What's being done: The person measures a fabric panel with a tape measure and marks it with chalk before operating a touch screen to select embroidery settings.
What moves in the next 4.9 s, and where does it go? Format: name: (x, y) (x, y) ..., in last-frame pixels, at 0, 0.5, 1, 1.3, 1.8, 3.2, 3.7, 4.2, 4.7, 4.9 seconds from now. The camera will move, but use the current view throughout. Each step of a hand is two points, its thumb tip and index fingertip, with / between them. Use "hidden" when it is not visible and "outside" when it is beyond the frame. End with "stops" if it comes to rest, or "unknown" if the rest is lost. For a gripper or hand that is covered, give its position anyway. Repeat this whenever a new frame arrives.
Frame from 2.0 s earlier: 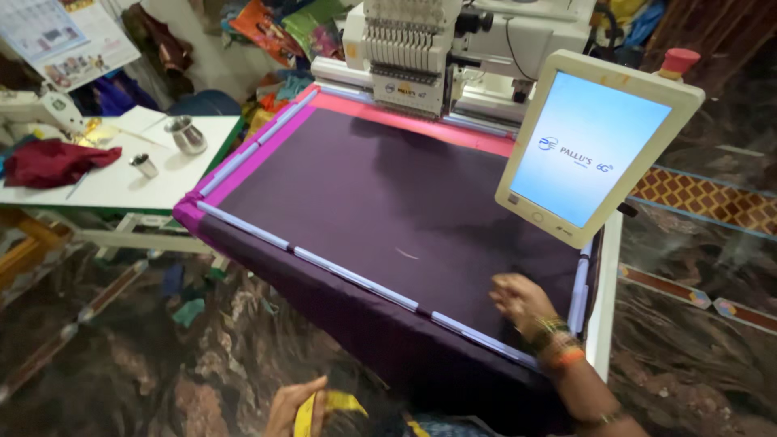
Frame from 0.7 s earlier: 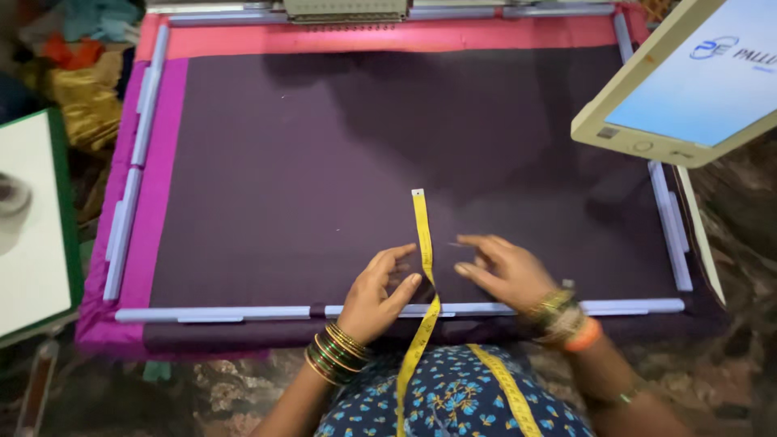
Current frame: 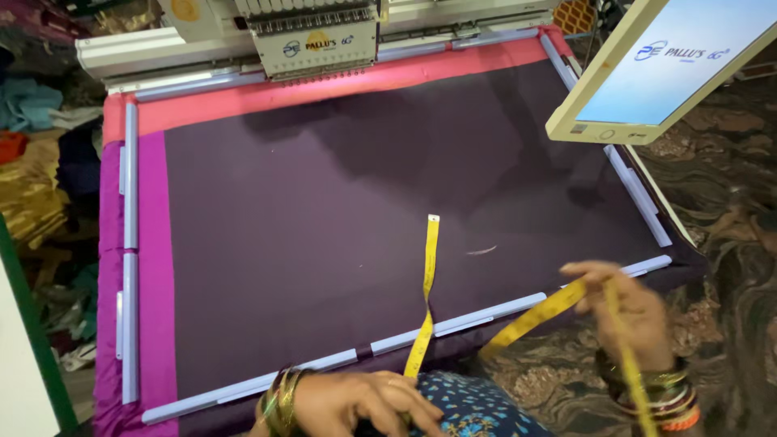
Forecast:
yellow tape measure: (534, 316) (519, 265) (502, 207) (556, 157) (440, 312) (427, 238) (424, 223) (429, 238) stops

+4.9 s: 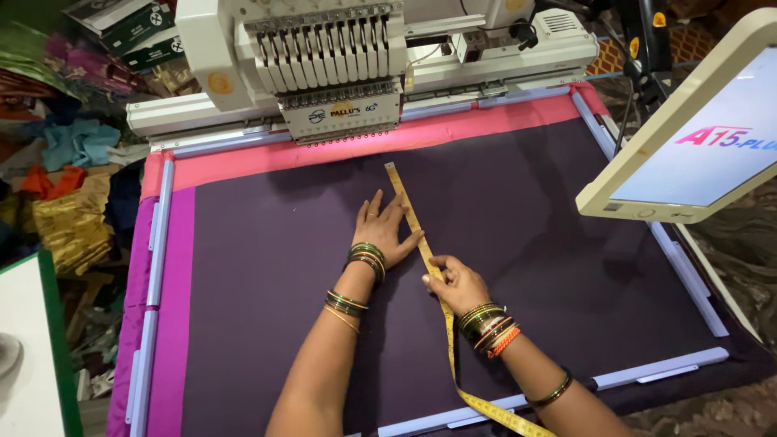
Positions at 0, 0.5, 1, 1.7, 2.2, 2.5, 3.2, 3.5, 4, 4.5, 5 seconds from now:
yellow tape measure: (444, 306) (437, 313) (436, 318) (446, 343) (446, 353) (447, 354) (448, 363) (447, 361) (447, 355) (448, 353) (449, 360)
small pink chalk piece: hidden hidden hidden hidden hidden hidden (465, 359) (463, 359) (453, 357) (502, 342) (451, 348)
left hand: (420, 234)/(403, 206) (422, 237)/(402, 194) (422, 236)/(402, 195) (418, 231)/(398, 192) (421, 234)/(400, 194) (426, 231)/(404, 186) (453, 380)/(445, 316) (454, 379)/(446, 313) (457, 376)/(449, 313) (457, 378)/(447, 312) (458, 387)/(449, 318)
right hand: (426, 278)/(434, 265) (426, 296)/(431, 279) (435, 308)/(440, 293) (446, 364)/(455, 335) (450, 381)/(458, 369) (452, 381)/(456, 364) (474, 360)/(469, 346) (466, 356)/(463, 348) (463, 363)/(453, 354) (515, 351)/(503, 342) (467, 352)/(456, 345)

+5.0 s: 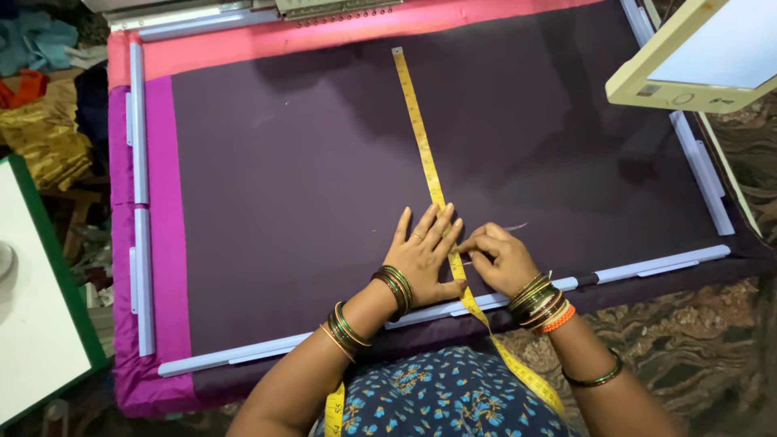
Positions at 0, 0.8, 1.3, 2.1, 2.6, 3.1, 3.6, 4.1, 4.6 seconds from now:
yellow tape measure: (455, 261) (461, 261) (459, 258) (457, 242) (458, 247) (464, 250) (462, 255) stops
small pink chalk piece: (458, 250) (465, 242) (461, 181) (397, 50) (423, 44) (513, 28) (510, 83) (510, 137) (487, 233)
right hand: (474, 253)/(463, 247) (476, 242)/(464, 238) (464, 186)/(458, 178) (399, 50)/(398, 45) (430, 42)/(423, 40) (517, 29)/(516, 25) (513, 85)/(514, 81) (514, 137)/(514, 135) (495, 229)/(491, 225)

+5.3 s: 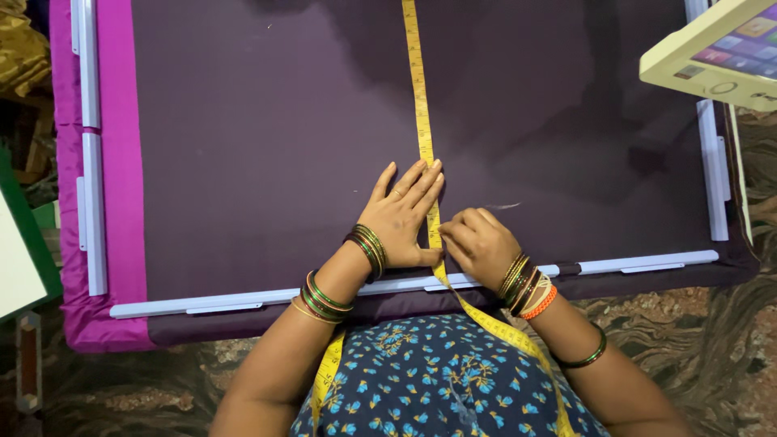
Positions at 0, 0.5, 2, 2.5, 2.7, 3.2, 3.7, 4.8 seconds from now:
yellow tape measure: (433, 226) (434, 227) (440, 224) (440, 225) (440, 225) (442, 239) (448, 255) (441, 247)
small pink chalk piece: (442, 231) (481, 230) hidden hidden hidden hidden hidden hidden
left hand: (441, 257)/(437, 177) (441, 258)/(437, 177) (432, 241)/(437, 178) (435, 208)/(429, 160) (435, 207)/(429, 158) (444, 257)/(436, 181) (452, 281)/(445, 218) (437, 206)/(431, 155)
right hand: (443, 238)/(443, 230) (488, 234)/(487, 227) (459, 265)/(446, 248) (462, 262)/(446, 247) (463, 263)/(446, 245) (474, 245)/(463, 229) (468, 263)/(450, 243) (463, 265)/(445, 250)

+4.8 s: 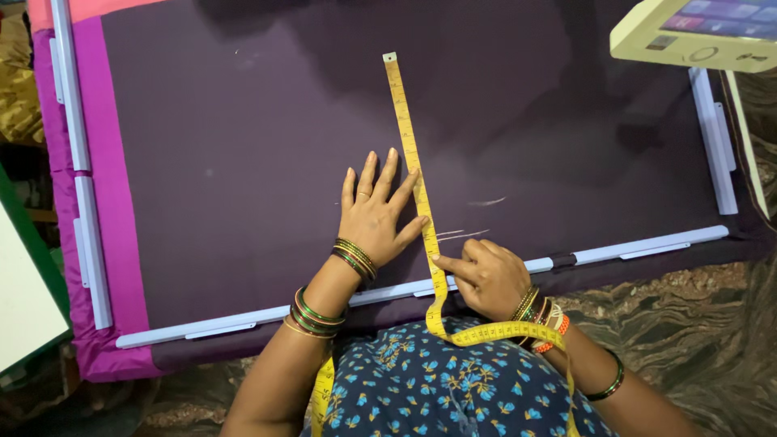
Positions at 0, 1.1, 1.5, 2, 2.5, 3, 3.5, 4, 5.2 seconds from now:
yellow tape measure: (433, 257) (433, 233) (429, 226) (432, 230) (434, 229) (433, 231) (434, 230) (431, 228) (443, 232)
small pink chalk piece: hidden (441, 151) (413, 57) (392, 64) (411, 58) hidden hidden hidden (393, 61)
small pink chalk piece: hidden hidden hidden hidden (403, 63) (400, 59) (488, 17) outside outside
left hand: (426, 217)/(415, 167) (414, 146)/(391, 92) (415, 150)/(392, 93) (416, 148)/(394, 87) (417, 149)/(394, 94) (417, 149)/(393, 93) (417, 149)/(393, 91) (415, 148)/(403, 95) (417, 150)/(387, 91)
right hand: (458, 273)/(438, 260) (453, 153)/(444, 138) (413, 55)/(410, 45) (400, 64)/(393, 58) (420, 59)/(413, 52) (407, 53)/(413, 44) (478, 11)/(485, 14) (499, 28)/(509, 15) (398, 59)/(393, 50)

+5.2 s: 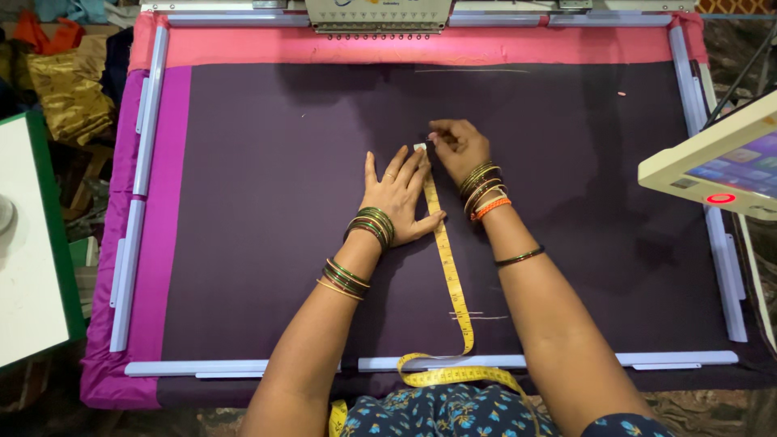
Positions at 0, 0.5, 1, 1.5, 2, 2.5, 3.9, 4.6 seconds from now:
yellow tape measure: (458, 297) (455, 298) (454, 300) (456, 297) (451, 311) (450, 312) (449, 310) (444, 306)
small pink chalk piece: (431, 136) (421, 139) (494, 136) (479, 226) hidden hidden hidden hidden
left hand: (443, 217)/(422, 161) (441, 217)/(421, 159) (442, 216)/(431, 161) (442, 211)/(433, 154) (443, 213)/(433, 155) (442, 211)/(433, 157) (445, 218)/(436, 174) (441, 215)/(434, 174)
right hand: (435, 136)/(432, 127) (429, 141)/(423, 134) (499, 134)/(499, 128) (482, 227)/(487, 235) (454, 319)/(458, 320) (448, 328)/(464, 319) (454, 336)/(460, 328) outside

